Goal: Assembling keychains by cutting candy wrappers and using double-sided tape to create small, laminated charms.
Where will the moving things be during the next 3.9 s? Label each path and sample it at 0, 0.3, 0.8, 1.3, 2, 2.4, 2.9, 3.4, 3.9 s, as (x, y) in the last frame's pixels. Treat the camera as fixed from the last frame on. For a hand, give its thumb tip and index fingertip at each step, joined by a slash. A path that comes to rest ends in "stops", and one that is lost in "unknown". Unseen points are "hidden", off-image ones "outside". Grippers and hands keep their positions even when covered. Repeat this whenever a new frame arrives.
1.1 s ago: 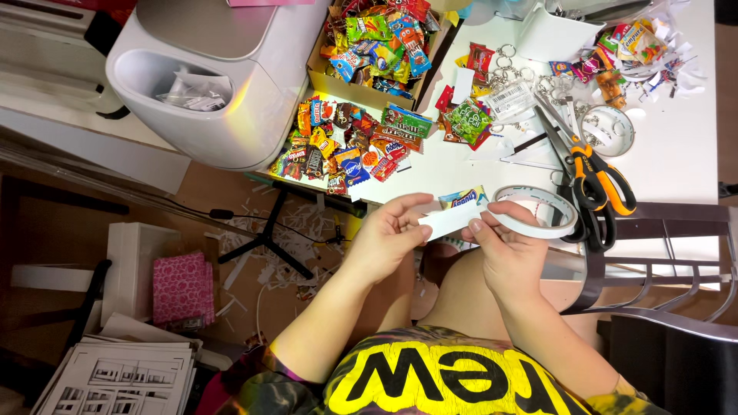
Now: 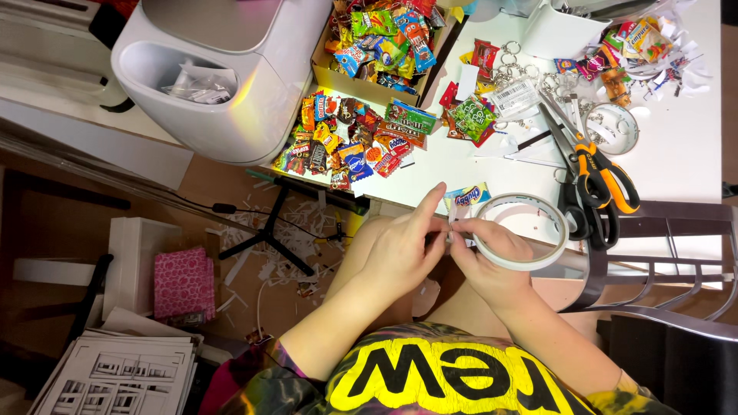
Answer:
white double-sided tape roll: (521, 229) (513, 231) (537, 216) (521, 220) (575, 216) (543, 215) (536, 212) (540, 236) (516, 226)
white-backed candy wrapper strip: (451, 221) (446, 224) (451, 229) (446, 230) (415, 190) (455, 198) (464, 207) (455, 193) (462, 199)
left hand: (442, 236)/(442, 183) (442, 237)/(444, 186) (434, 235)/(427, 184) (438, 230)/(427, 186) (388, 197)/(374, 178) (425, 212)/(411, 190) (442, 226)/(429, 194) (432, 217)/(417, 194) (449, 226)/(433, 199)
right hand: (452, 231)/(458, 224) (453, 232)/(454, 228) (467, 228)/(475, 212) (445, 233)/(462, 214) (510, 215)/(539, 199) (467, 225)/(486, 205) (462, 219)/(486, 198) (465, 230)/(497, 210) (454, 229)/(473, 209)

